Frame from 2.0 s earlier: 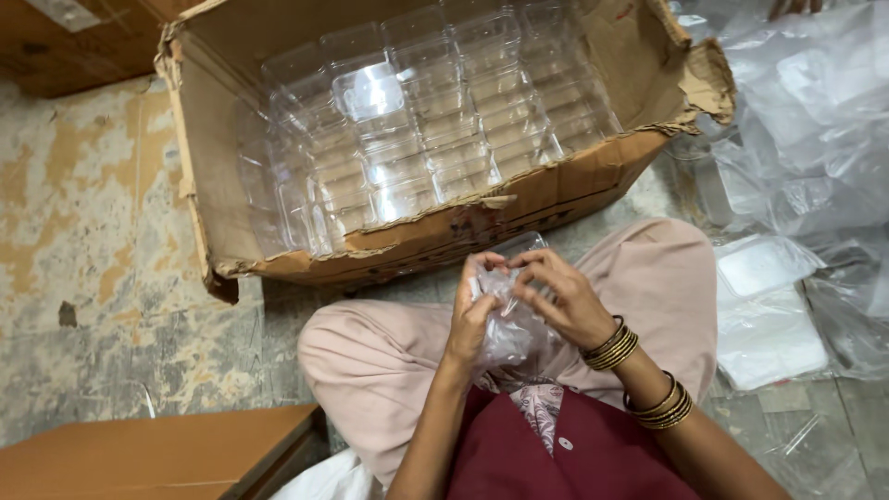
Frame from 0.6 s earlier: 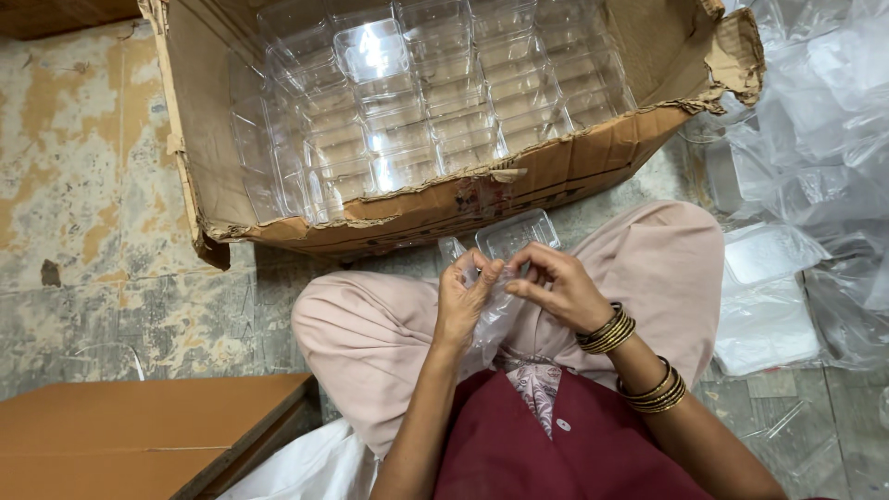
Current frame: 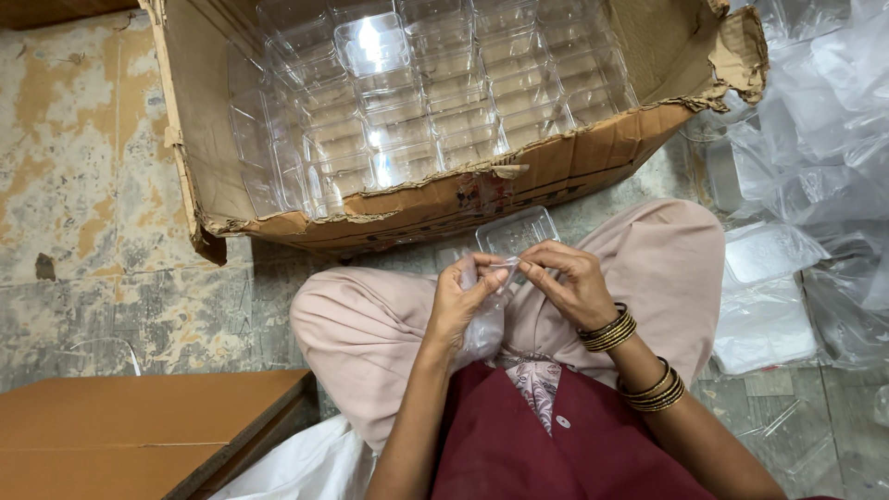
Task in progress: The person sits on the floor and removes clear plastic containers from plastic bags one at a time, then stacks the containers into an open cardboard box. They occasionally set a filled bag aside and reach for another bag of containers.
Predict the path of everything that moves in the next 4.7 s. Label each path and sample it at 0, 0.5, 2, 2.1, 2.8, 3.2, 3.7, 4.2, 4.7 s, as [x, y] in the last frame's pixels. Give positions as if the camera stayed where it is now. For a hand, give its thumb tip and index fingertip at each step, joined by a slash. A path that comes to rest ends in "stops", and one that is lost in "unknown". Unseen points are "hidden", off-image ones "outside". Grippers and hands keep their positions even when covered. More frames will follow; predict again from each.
bunch of crumpled clear bags: [472, 319] [471, 317] [445, 270] [441, 271] [455, 350] [435, 284] [440, 317] [436, 324] [376, 305]
clear plastic bag: [488, 317] [486, 313] [523, 261] [523, 264] [481, 312] [455, 314] [812, 147] hidden hidden
clear plastic container: [517, 233] [517, 233] [517, 236] [515, 236] [485, 298] [461, 308] [818, 138] hidden hidden
left hand: [501, 273]/[497, 273] [495, 265]/[495, 274] [512, 238]/[501, 215] [508, 238]/[493, 218] [461, 278]/[468, 276] [451, 290]/[458, 280] [447, 279]/[454, 280] [439, 282]/[446, 283] [359, 273]/[362, 272]
right hand: [525, 269]/[519, 263] [517, 279]/[518, 272] [557, 243]/[559, 228] [554, 242]/[555, 227] [506, 284]/[500, 274] [490, 297]/[482, 289] outside [704, 241]/[772, 233] [847, 198]/[887, 180]

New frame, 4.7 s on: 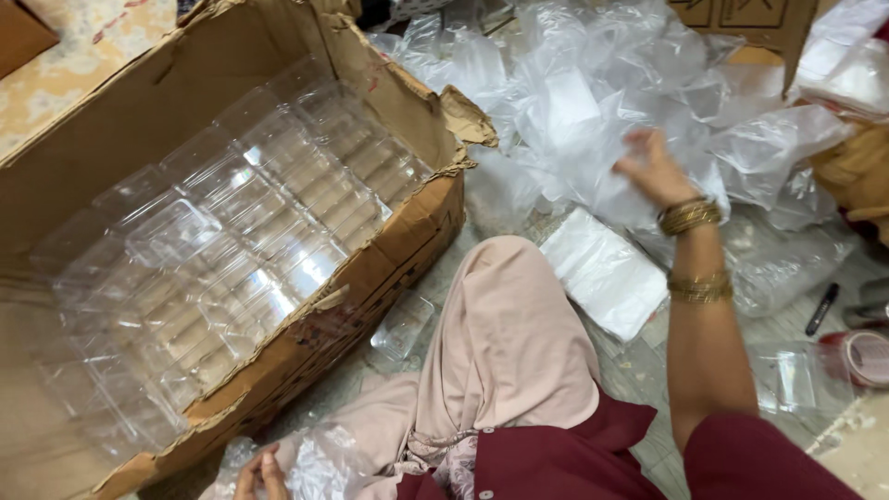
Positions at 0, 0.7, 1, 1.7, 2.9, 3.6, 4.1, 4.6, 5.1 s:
large torn cardboard box: [222, 250] [212, 232] [226, 222] [217, 239] [235, 248] [248, 240] stops
bunch of crumpled clear bags: [306, 465] outside outside outside [131, 493] [198, 480] [376, 394] [378, 384] [381, 386]
clear plastic container: [169, 233] [169, 233] [162, 230] [190, 163] [101, 278] [346, 355] [341, 364] [352, 362] [356, 364]
clear plastic container: hidden hidden hidden hidden hidden hidden hidden [246, 151] [275, 148]
left hand: [271, 444]/[276, 440] [171, 415]/[175, 411] [200, 412]/[218, 412] [196, 416]/[216, 410] [174, 388]/[190, 392] [254, 407]/[251, 407] [331, 348]/[373, 336] [359, 337]/[375, 323] [376, 341]/[391, 338]
right hand: [615, 166]/[630, 141] [337, 151]/[317, 128] [219, 230]/[183, 205] [257, 172]/[220, 121] [266, 226]/[188, 149] [429, 329]/[401, 288] [386, 308]/[400, 307] [335, 224]/[337, 221] [313, 161]/[277, 120]

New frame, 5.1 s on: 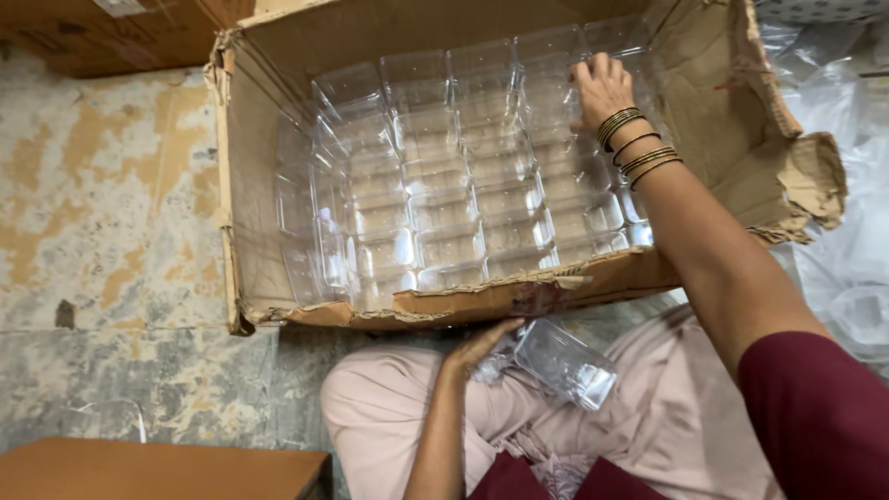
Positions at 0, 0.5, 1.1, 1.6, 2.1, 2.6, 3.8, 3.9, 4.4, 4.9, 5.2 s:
bunch of crumpled clear bags: [492, 364] [487, 398] [501, 394] [516, 428] [559, 458] outside [524, 487] [534, 477] [550, 476] stops
clear plastic container: [553, 97] [550, 109] [614, 280] [639, 408] [639, 396] stops
clear plastic bag: hidden hidden hidden hidden [574, 441] outside outside outside outside outside outside
left hand: [515, 324]/[521, 327] [503, 342]/[500, 355] [516, 336]/[527, 341] [492, 381]/[512, 365] [512, 400]/[544, 389] [588, 461]/[584, 434] [565, 453]/[565, 429] [573, 432]/[562, 433] [570, 412]/[561, 429] [570, 422]/[568, 420] [568, 417]/[555, 430]
right hand: [567, 125]/[566, 69] [557, 144]/[574, 82] [652, 295]/[658, 206] [607, 437]/[638, 356] [616, 409]/[617, 409] [622, 447]/[614, 428] [615, 418]/[602, 410] [599, 456]/[601, 439] [596, 428]/[591, 433] [586, 437]/[572, 419] [593, 432]/[579, 412]

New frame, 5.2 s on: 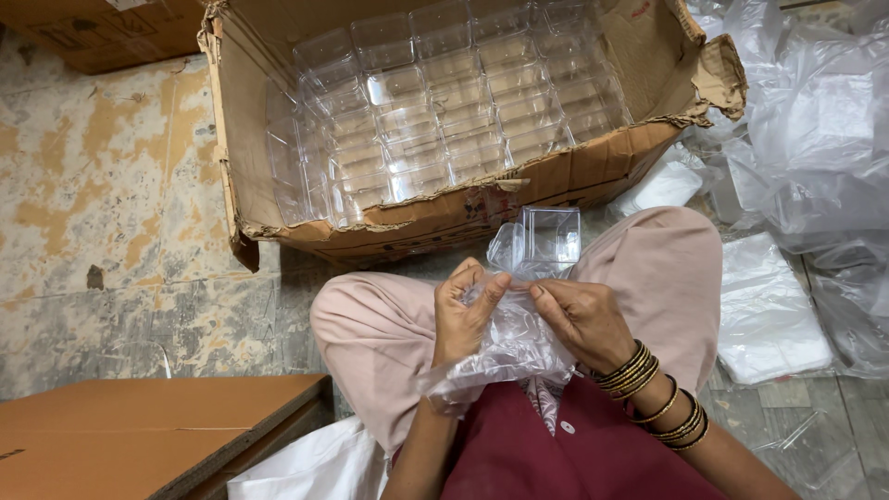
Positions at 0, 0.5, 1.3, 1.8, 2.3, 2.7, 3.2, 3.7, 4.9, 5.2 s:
bunch of crumpled clear bags: [497, 322] [497, 322] [496, 327] [496, 330] [485, 319] [478, 311] [469, 302] [497, 294] [482, 317] [443, 329]
clear plastic container: [551, 236] [551, 236] [551, 236] [545, 233] [527, 269] [555, 328] outside hidden hidden hidden
clear plastic bag: [507, 354] [510, 354] [514, 366] [539, 285] [519, 293] [537, 335] outside hidden hidden hidden
clear plastic bag: hidden hidden hidden hidden hidden hidden hidden hidden [513, 296] [544, 292]
left hand: [511, 277]/[504, 292] [518, 287]/[514, 288] [523, 311]/[530, 319] [505, 242]/[507, 237] [496, 243]/[488, 236] [536, 271]/[540, 268] [479, 294]/[478, 275] [500, 279]/[507, 251] [485, 290]/[494, 268] [433, 287]/[438, 272]
right hand: [534, 291]/[527, 285] [533, 291]/[533, 290] [596, 259]/[583, 276] [581, 235]/[566, 192] [549, 261]/[536, 236] [600, 289]/[594, 294] outside [520, 308]/[527, 273] [529, 287]/[523, 274] [576, 263]/[565, 262]

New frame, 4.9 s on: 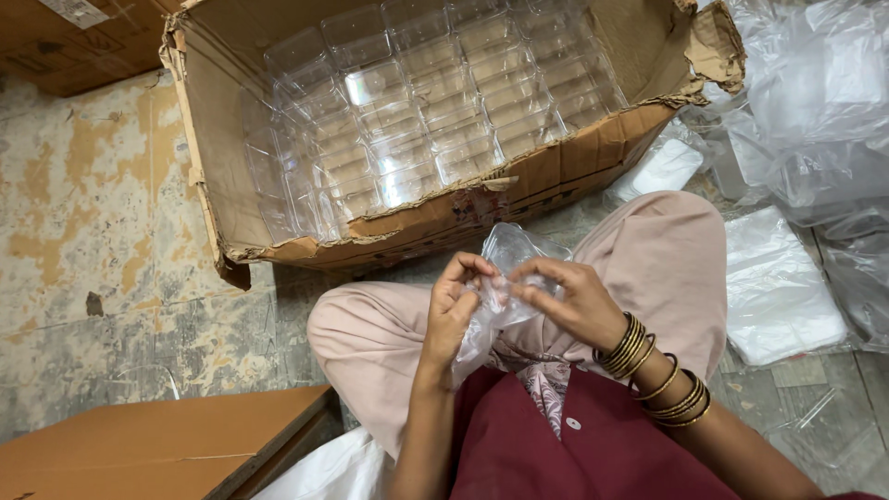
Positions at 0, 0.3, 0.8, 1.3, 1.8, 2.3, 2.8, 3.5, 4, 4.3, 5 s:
bunch of crumpled clear bags: [476, 322] [438, 336] [413, 324] [435, 328] [436, 329] [442, 314] [448, 302] [467, 334] [448, 321] [441, 298] [488, 317]
clear plastic container: [514, 253] [514, 253] [514, 253] [514, 253] [514, 253] [514, 253] [522, 259] [527, 268] [520, 291] [498, 309] hidden
clear plastic bag: [507, 299] [539, 292] [508, 326] [503, 327] [506, 327] [524, 332] [542, 294] [521, 291] [518, 304] [490, 313] hidden
left hand: [477, 294]/[485, 271] [425, 293]/[429, 278] [517, 289]/[499, 294] [513, 281]/[509, 294] [520, 288]/[510, 295] [509, 305]/[513, 315] [525, 269]/[533, 248] [499, 241]/[512, 237] [493, 255]/[498, 253] [500, 271]/[509, 266] [480, 295]/[480, 265]
right hand: [523, 288]/[516, 274] [570, 260]/[560, 259] [532, 294]/[527, 282] [526, 296]/[522, 291] [527, 291]/[522, 281] [583, 261]/[568, 261] [570, 306]/[585, 251] [565, 262]/[543, 226] [547, 274]/[537, 246] [565, 284]/[555, 283] [855, 102]/outside

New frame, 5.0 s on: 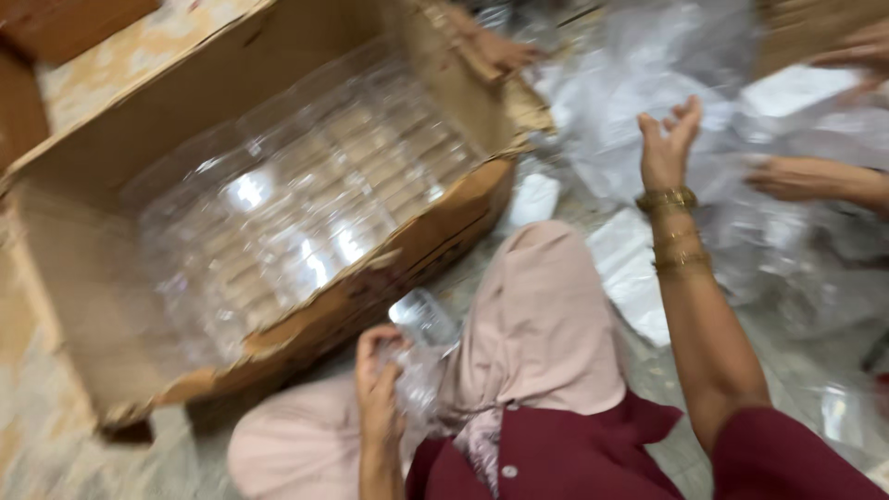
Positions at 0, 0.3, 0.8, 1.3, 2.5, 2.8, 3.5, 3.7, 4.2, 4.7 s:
bunch of crumpled clear bags: [415, 385] [424, 369] [415, 365] [378, 424] [364, 427] [359, 426] [383, 430] [366, 436] [405, 428] [417, 440]
clear plastic bag: hidden hidden [428, 348] [443, 362] [453, 373] [447, 379] [450, 391] [436, 391] [446, 389] [461, 363]
left hand: [402, 365]/[394, 336] [423, 345]/[403, 313] [415, 334]/[401, 312] [388, 343]/[406, 331] [427, 353]/[428, 347] [423, 346]/[424, 348] [420, 355]/[423, 349] [424, 353]/[425, 353] [413, 354]/[421, 363] [442, 376]/[448, 371]
right hand: [644, 118]/[685, 93] [458, 338]/[447, 289] [437, 339]/[431, 317] [458, 322]/[448, 318] [452, 340]/[448, 343] [449, 343]/[442, 342] [444, 351]/[441, 348] [443, 354]/[437, 347] [447, 354]/[446, 348] [473, 322]/[461, 314]

